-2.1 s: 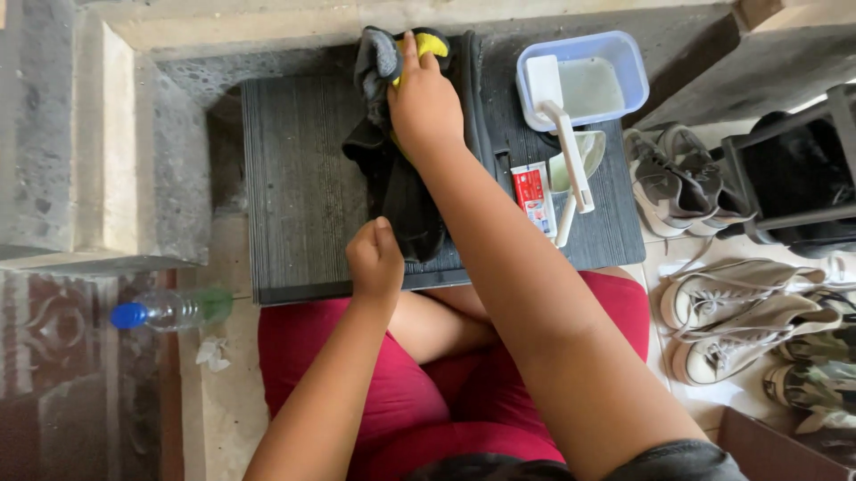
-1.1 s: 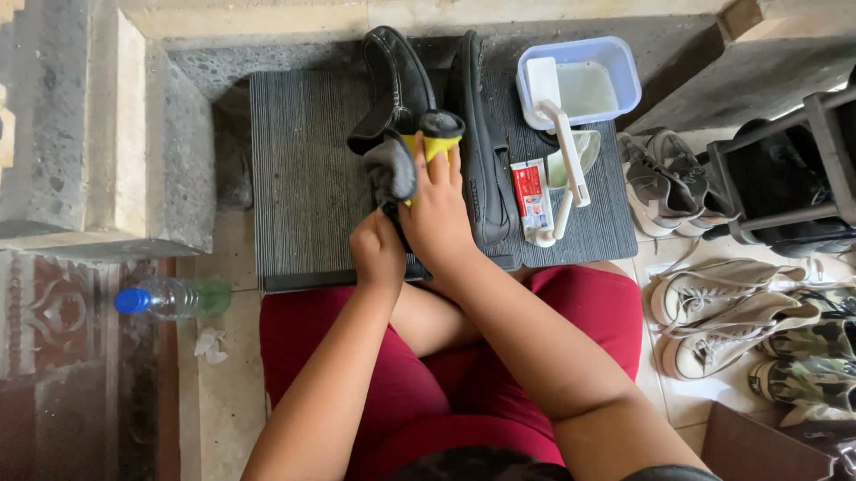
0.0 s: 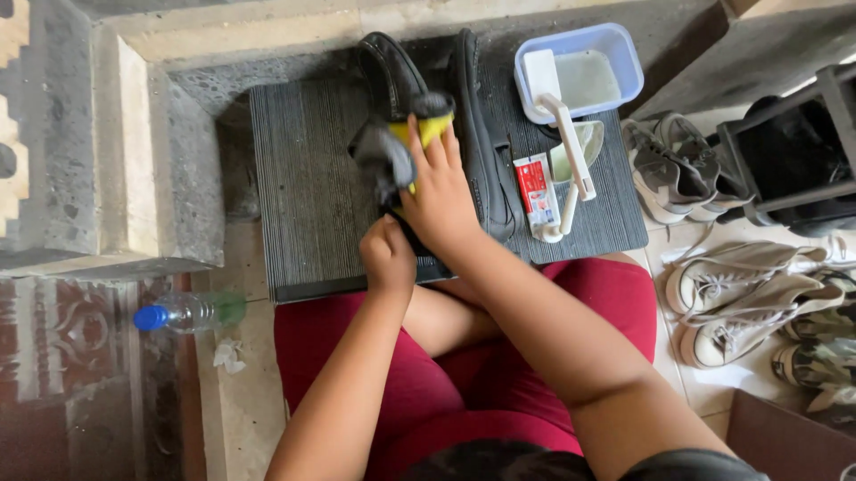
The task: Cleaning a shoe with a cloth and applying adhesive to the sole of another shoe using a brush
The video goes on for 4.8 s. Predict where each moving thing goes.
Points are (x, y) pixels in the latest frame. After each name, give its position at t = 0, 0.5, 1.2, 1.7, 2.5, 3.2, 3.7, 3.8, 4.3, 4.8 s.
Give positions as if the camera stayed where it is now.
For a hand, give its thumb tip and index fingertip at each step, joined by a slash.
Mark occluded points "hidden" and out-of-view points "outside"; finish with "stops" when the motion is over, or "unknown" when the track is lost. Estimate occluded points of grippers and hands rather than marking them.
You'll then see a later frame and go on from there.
yellow and grey cloth: (401, 144) (425, 181) (390, 128) (393, 71) (397, 112) (392, 113) (384, 89) (381, 99) (399, 157) (388, 150)
black leather loafer: (399, 127) (382, 138) (380, 164) (388, 167) (385, 172) (383, 166) (378, 161) (378, 160) (373, 141) (356, 177)
left hand: (384, 214)/(398, 243) (391, 210)/(383, 233) (333, 123)/(371, 114) (331, 147)/(364, 150) (329, 126)/(358, 148) (332, 121)/(357, 147) (329, 142)/(362, 139) (330, 123)/(358, 143) (360, 120)/(362, 150) (394, 129)/(374, 122)
right hand: (405, 190)/(411, 119) (432, 204)/(434, 165) (349, 135)/(357, 123) (375, 84)/(405, 28) (378, 146)/(394, 96) (380, 144)/(403, 88) (379, 113)/(384, 57) (379, 133)/(379, 83) (398, 179)/(404, 143) (366, 184)/(349, 121)

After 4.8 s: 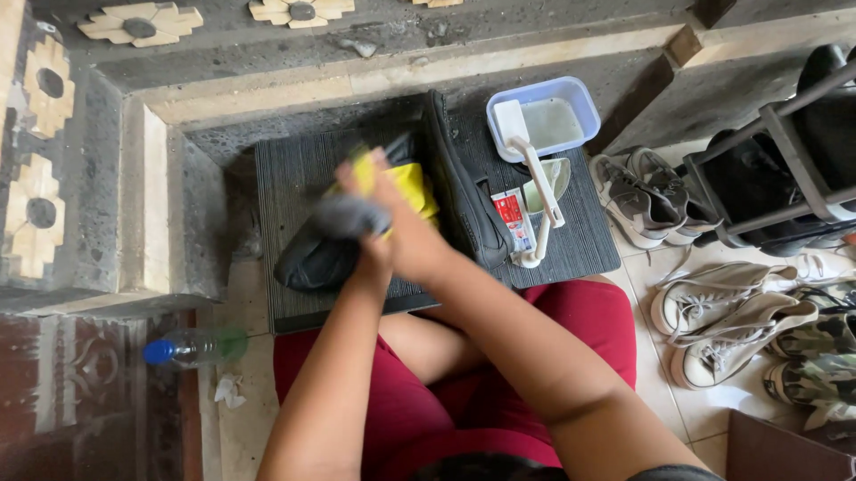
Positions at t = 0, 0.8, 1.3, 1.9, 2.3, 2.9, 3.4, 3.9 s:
yellow and grey cloth: (374, 198) (378, 187) (364, 217) (405, 141) (391, 184) (390, 202) (390, 202) (401, 221)
black leather loafer: (350, 220) (353, 220) (356, 212) (360, 218) (353, 229) (353, 221) (349, 218) (366, 201)
left hand: (383, 177)/(366, 171) (335, 254)/(323, 244) (400, 212)/(384, 203) (403, 218)/(379, 203) (409, 195)/(419, 169) (403, 268)/(395, 275) (329, 252)/(268, 268) (371, 253)/(301, 251)
right hand: (355, 228)/(341, 174) (358, 203)/(351, 155) (331, 249)/(308, 187) (408, 142)/(427, 114) (384, 201)/(400, 156) (375, 232)/(408, 170) (386, 224)/(404, 163) (389, 243)/(403, 190)

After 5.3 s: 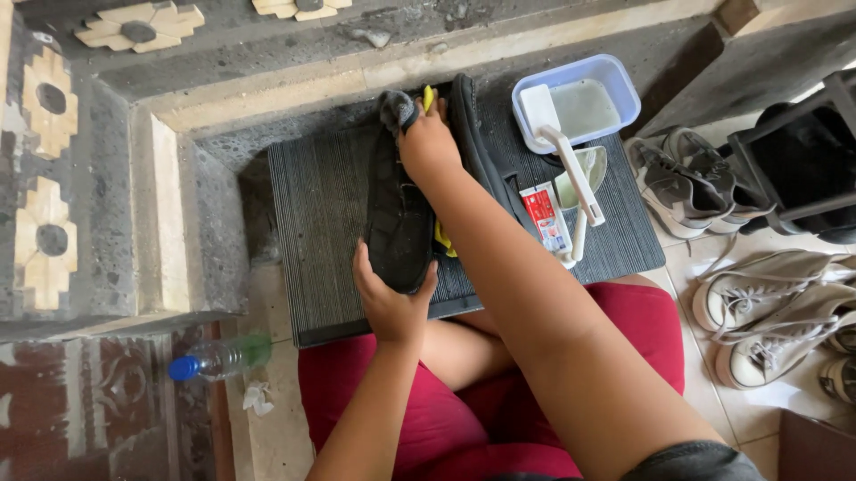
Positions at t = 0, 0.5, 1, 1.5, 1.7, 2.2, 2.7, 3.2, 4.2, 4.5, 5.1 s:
yellow and grey cloth: (408, 114) (409, 142) (425, 216) (417, 196) (423, 197) (414, 184) (410, 190) (430, 182) (422, 195) (443, 202) (419, 165)
right hand: (407, 132)/(421, 112) (405, 181)/(389, 132) (427, 228)/(416, 202) (431, 209)/(413, 183) (434, 216)/(429, 188) (430, 205)/(411, 170) (422, 217)/(407, 177) (432, 187)/(419, 159) (426, 200)/(414, 175) (429, 165)/(427, 150) (424, 177)/(418, 145)

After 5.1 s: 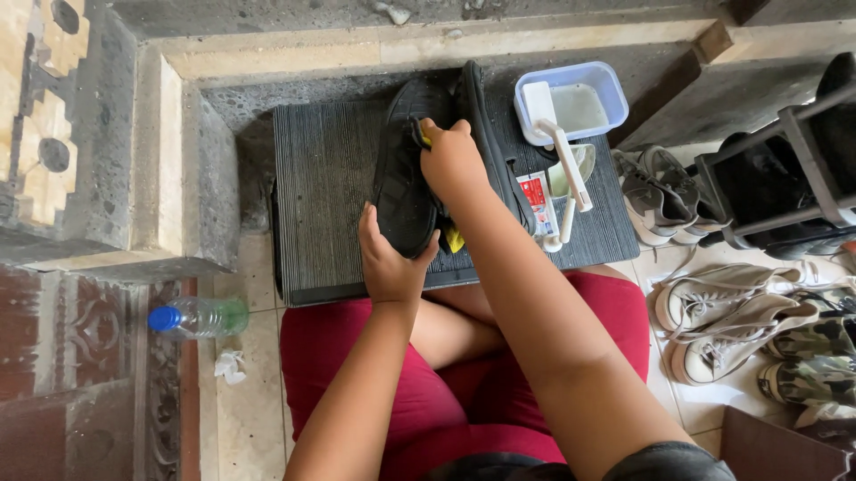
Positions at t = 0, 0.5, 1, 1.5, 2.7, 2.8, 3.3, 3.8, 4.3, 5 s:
yellow and grey cloth: (425, 140) (427, 153) (427, 180) (436, 200) (493, 180) (503, 186) (461, 146) (364, 142) (396, 137) (324, 181)
black leather loafer: (408, 170) (409, 168) (409, 169) (406, 162) (440, 167) stops
left hand: (435, 231)/(370, 207) (435, 233)/(371, 207) (432, 235)/(368, 205) (388, 206)/(362, 218) (439, 227)/(470, 231) (484, 208)/(479, 217) (423, 147)/(426, 134) (328, 139)/(325, 155) (472, 196)/(418, 171) (358, 203)/(321, 205)
right hand: (430, 151)/(426, 121) (432, 171)/(437, 138) (433, 202)/(433, 167) (438, 208)/(432, 197) (494, 190)/(492, 178) (498, 192)/(496, 179) (569, 191)/(542, 135) (472, 233)/(517, 173) (472, 229)/(511, 174) (478, 229)/(515, 175)

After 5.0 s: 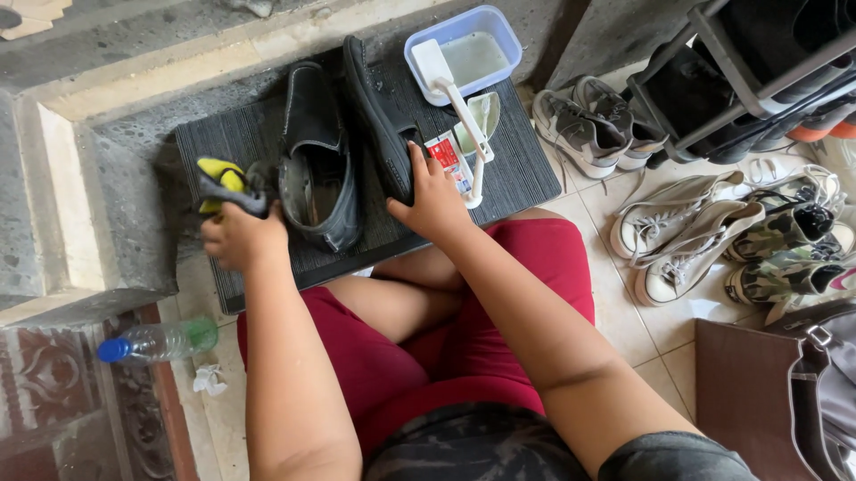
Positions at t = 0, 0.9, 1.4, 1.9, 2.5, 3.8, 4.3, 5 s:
black leather loafer: (380, 123) (367, 98) (385, 94) (383, 68) (362, 57) (412, 54) (413, 66) (406, 74)
white and green toothbrush: (479, 166) (479, 166) (479, 166) (479, 166) (479, 166) (479, 166) (479, 166) (496, 148)
left hand: (273, 204)/(239, 214) (398, 191)/(337, 163) (428, 193)/(366, 160) (433, 191)/(371, 153) (429, 172)/(348, 157) (448, 170)/(435, 146) (458, 175)/(444, 144) (478, 171)/(465, 151)
right hand: (390, 204)/(414, 143) (395, 182)/(407, 142) (404, 147)/(407, 139) (428, 152)/(426, 136) (404, 141)/(417, 114) (443, 162)/(433, 135) (522, 171)/(519, 155) (496, 173)/(499, 149)

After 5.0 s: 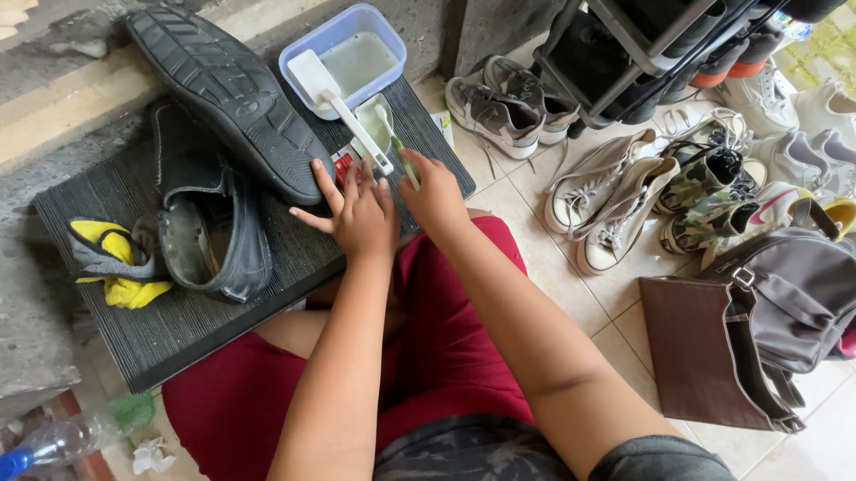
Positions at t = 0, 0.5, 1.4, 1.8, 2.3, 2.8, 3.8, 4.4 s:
white and green toothbrush: (400, 151) (399, 160) (318, 188) (308, 199) (327, 183) (304, 207) (339, 177) (316, 177)
left hand: (380, 181)/(365, 161) (372, 184)/(354, 165) (325, 187)/(233, 175) (330, 184)/(231, 174) stops
right hand: (406, 177)/(404, 151) (414, 175)/(405, 162) (346, 235)/(333, 201) (339, 250)/(320, 204) (349, 232)/(333, 189) (336, 250)/(316, 209) (360, 206)/(356, 178) (343, 214)/(324, 182)

